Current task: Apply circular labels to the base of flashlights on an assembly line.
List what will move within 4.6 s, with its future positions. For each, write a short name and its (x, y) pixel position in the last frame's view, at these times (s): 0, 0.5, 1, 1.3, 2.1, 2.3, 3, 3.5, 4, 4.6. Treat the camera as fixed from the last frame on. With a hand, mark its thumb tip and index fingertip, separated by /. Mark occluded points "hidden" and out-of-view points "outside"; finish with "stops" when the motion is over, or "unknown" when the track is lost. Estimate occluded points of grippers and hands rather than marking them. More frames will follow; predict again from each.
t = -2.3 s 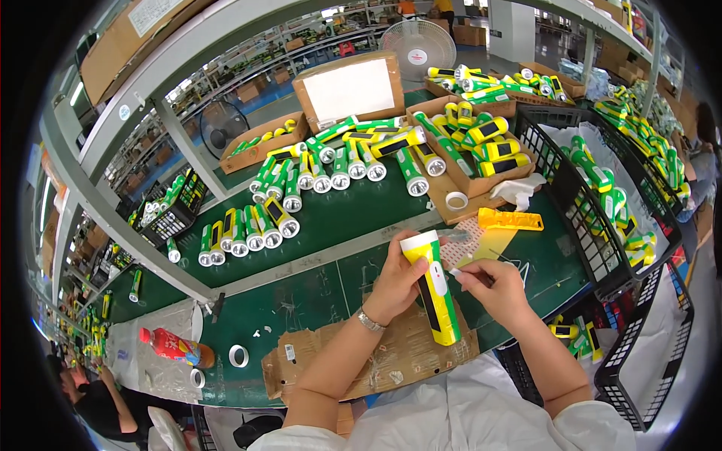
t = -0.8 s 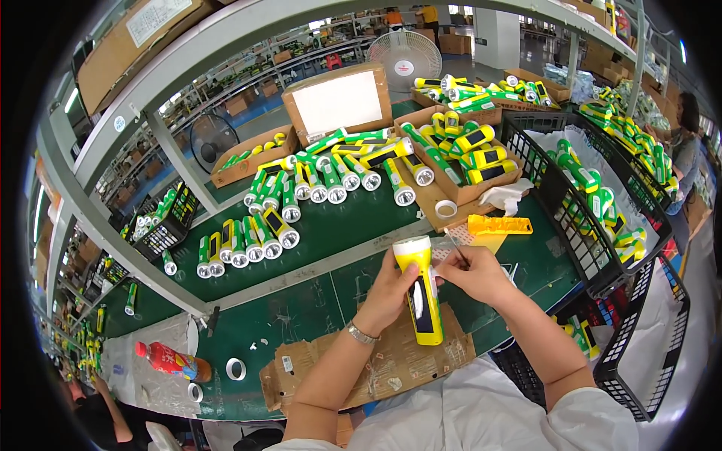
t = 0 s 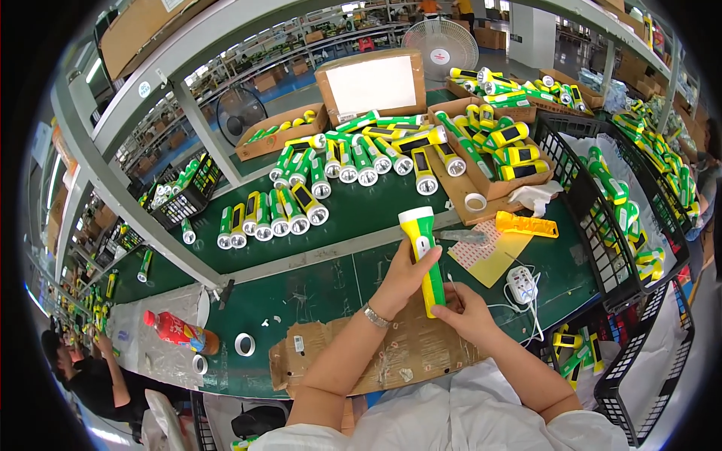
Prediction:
green and yellow flashlight: (425, 262) (425, 275) (421, 257) (415, 262) (414, 268) (419, 263) (587, 335) (579, 357) hidden hidden
green and yellow flashlight: (424, 171) (424, 171) (424, 171) (424, 171) (424, 171) (424, 171) (428, 170) (429, 192) (418, 242) (439, 283)
white charging cable: (513, 307) (513, 307) (513, 307) (513, 307) (513, 307) (513, 307) (513, 307) (513, 307) (513, 307) (508, 273)
thin white-tipped stick: (453, 288) (445, 289) (436, 290) (431, 315) (424, 329) hidden hidden hidden hidden (485, 267)
left hand: (432, 245)/(432, 242) (428, 252)/(446, 263) (417, 239)/(430, 241) (421, 241)/(421, 240) (414, 243)/(423, 250) (420, 243)/(427, 248) (444, 186)/(419, 193) (439, 200)/(423, 178) (386, 199)/(404, 194) (414, 225)/(438, 229)
right hand: (434, 311)/(438, 291) (454, 267)/(454, 253) (445, 289)/(453, 288) (437, 313)/(436, 304) (422, 324)/(428, 316) (432, 301)/(444, 293) (592, 359)/(574, 360) (588, 360)/(575, 360) (556, 307)/(556, 301) (473, 284)/(473, 277)

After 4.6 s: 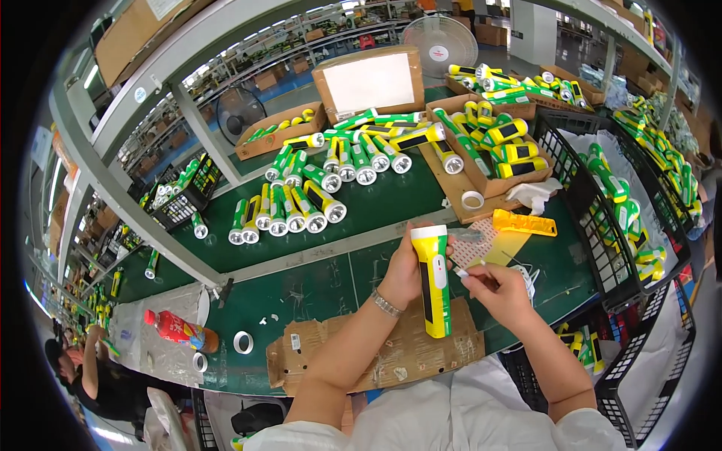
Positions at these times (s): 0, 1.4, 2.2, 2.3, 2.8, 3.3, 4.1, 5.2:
green and yellow flashlight: (434, 281) (453, 261) (428, 276) (429, 285) (420, 251) (415, 254) (437, 250) (620, 186)
green and yellow flashlight: (308, 209) (308, 209) (308, 209) (308, 209) (308, 209) (308, 209) (308, 209) (329, 218)
white charging cable: (502, 271) (527, 271) (494, 315) stops
thin white-tipped stick: (479, 265) hidden hidden hidden (432, 310) (431, 328) hidden hidden
left hand: (409, 223)/(433, 227) (446, 243)/(436, 216) (429, 248)/(449, 263) (432, 246)/(449, 265) (430, 228)/(432, 232) (422, 231)/(430, 238) (432, 231)/(448, 223) (352, 226)/(329, 204)
right hand: (467, 282)/(468, 275) (468, 259)/(474, 261) (453, 265)/(448, 250) (450, 271)/(447, 259) (440, 307)/(442, 302) (439, 313)/(444, 307) (476, 262)/(446, 281) (629, 185)/(614, 183)

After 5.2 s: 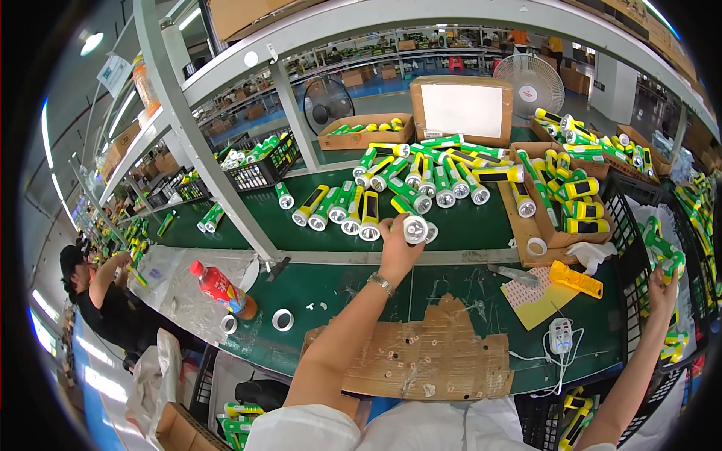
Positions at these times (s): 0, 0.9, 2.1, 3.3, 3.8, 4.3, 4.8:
green and yellow flashlight: (411, 229) (485, 311) (511, 325) (472, 290) (491, 323) (493, 316) (483, 310)
white charging cable: (536, 359) (538, 345) (580, 324) (553, 333) (540, 348) stops
thin white-tipped stick: hidden hidden (539, 301) (561, 301) (553, 284) (543, 265) (506, 331)
left hand: (424, 242)/(409, 216) (472, 249)/(495, 259) (506, 270)/(520, 275) (475, 256)/(492, 274) (516, 320)/(514, 314) (500, 288)/(508, 297) (468, 266)/(499, 283)
right hand: (675, 266)/(664, 261) (511, 353)/(518, 347) (536, 319)/(538, 319) (541, 309)/(542, 315) (524, 272)/(511, 273) (541, 272)/(522, 278) (486, 339)/(473, 343)

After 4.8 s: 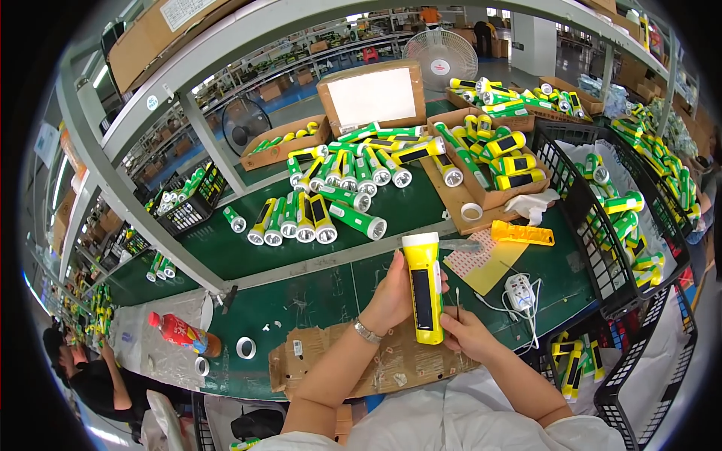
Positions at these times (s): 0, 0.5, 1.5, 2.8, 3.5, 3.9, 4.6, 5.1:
green and yellow flashlight: (425, 289) (425, 271) (433, 290) (428, 272) (424, 273) (423, 274) (438, 273) (520, 299)
thin white-tipped stick: (458, 302) (443, 291) hidden (440, 344) (444, 332) (446, 330) hidden hidden
left hand: (398, 249)/(435, 257) (427, 257)/(432, 251) (439, 262)/(457, 278) (430, 249)/(435, 255) (426, 251)/(432, 260) (424, 251)/(429, 261) (437, 256)/(442, 255) (437, 253)/(443, 236)
right hand: (439, 315)/(429, 322) (444, 310)/(440, 297) (460, 281)/(451, 268) (439, 325)/(445, 321) (435, 320)/(442, 314) (439, 318)/(445, 312) (445, 302)/(451, 298) (502, 340)/(504, 314)

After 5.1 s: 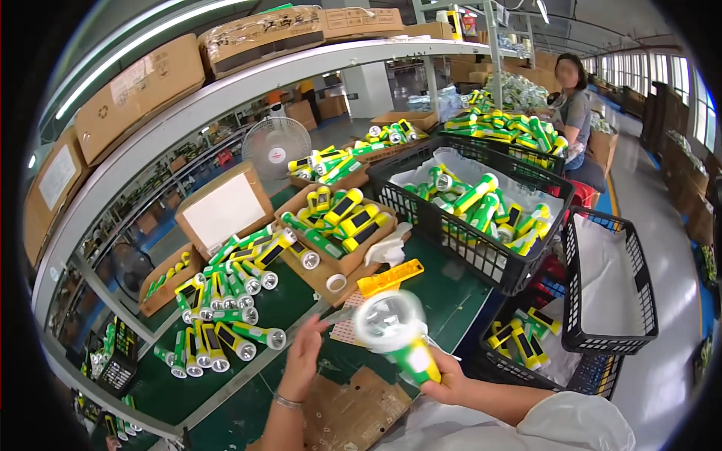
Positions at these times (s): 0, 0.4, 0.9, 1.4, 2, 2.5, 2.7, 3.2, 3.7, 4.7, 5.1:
green and yellow flashlight: (402, 338) (516, 344) (523, 339) hidden hidden hidden hidden hidden hidden hidden hidden
green and yellow flashlight: (259, 334) (260, 336) (262, 318) (309, 347) (324, 368) (335, 369) (331, 370) (327, 367) (323, 369) (303, 355) (302, 353)
white charging cable: (394, 353) (394, 353) (394, 353) (394, 353) (390, 339) (379, 336) (376, 335) (381, 334) (388, 327) (386, 366) (386, 366)
thin white-tipped stick: hidden hidden hidden hidden (373, 343) (359, 344) (353, 345) (336, 345) (326, 340) (337, 353) (341, 358)
left hand: (312, 338)/(313, 320) (271, 348)/(270, 325) (282, 322)/(258, 312) (323, 346)/(295, 341) (299, 344)/(299, 326) (308, 341)/(307, 326) (306, 346)/(305, 324) (310, 352)/(302, 330) (322, 353)/(303, 332) (268, 336)/(292, 329) (299, 339)/(295, 332)
right hand: (405, 380)/(397, 357) (521, 361)/(517, 365) (538, 338)/(534, 347) (453, 344)/(449, 339) (369, 351)/(373, 348) (346, 355)/(348, 351) (342, 354)/(345, 349) (342, 355)/(348, 349) (340, 354)/(347, 350) (336, 380)/(337, 373) (332, 381)/(331, 366)

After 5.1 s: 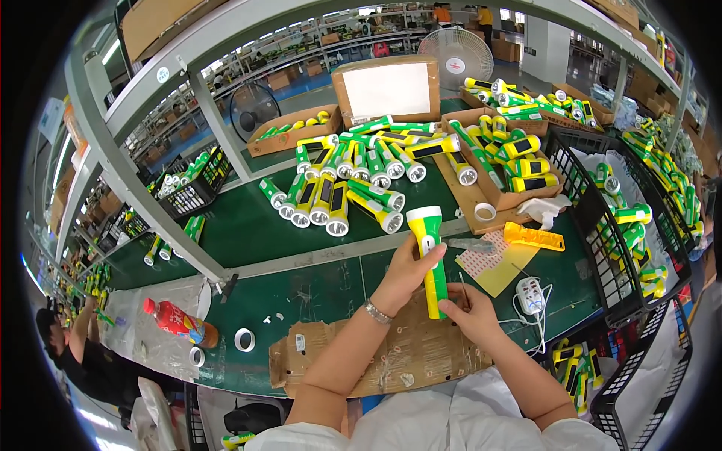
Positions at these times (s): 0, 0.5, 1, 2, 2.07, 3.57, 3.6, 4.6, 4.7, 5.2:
green and yellow flashlight: (431, 262) (431, 275) (438, 275) (420, 271) (421, 269) (615, 202) (615, 203) (620, 199) stops
green and yellow flashlight: (376, 211) (376, 211) (376, 211) (376, 211) (376, 211) (386, 213) (388, 212) (449, 280) (453, 283) (464, 285)
white charging cable: (513, 321) (513, 321) (513, 321) (513, 321) (513, 321) (513, 321) (513, 321) (515, 291) (515, 286) (524, 278)
thin white-tipped stick: (463, 286) hidden hidden (425, 343) (428, 340) hidden hidden (491, 286) (486, 282) (483, 264)
left hand: (443, 247)/(438, 237) (433, 252)/(456, 258) (442, 251)/(456, 265) (424, 245)/(440, 255) (423, 245)/(439, 255) (389, 227)/(398, 210) (392, 228)/(399, 208) (431, 239)/(441, 221) (437, 243)/(446, 224) (450, 259)/(448, 236)
right hand: (441, 304)/(445, 288) (479, 277)/(480, 256) (455, 284)/(463, 280) (433, 330)/(437, 324) (429, 330)/(434, 325) (621, 212)/(607, 214) (621, 211)/(608, 213) (482, 293)/(482, 288) (476, 285)/(476, 276) (481, 281)/(487, 280)

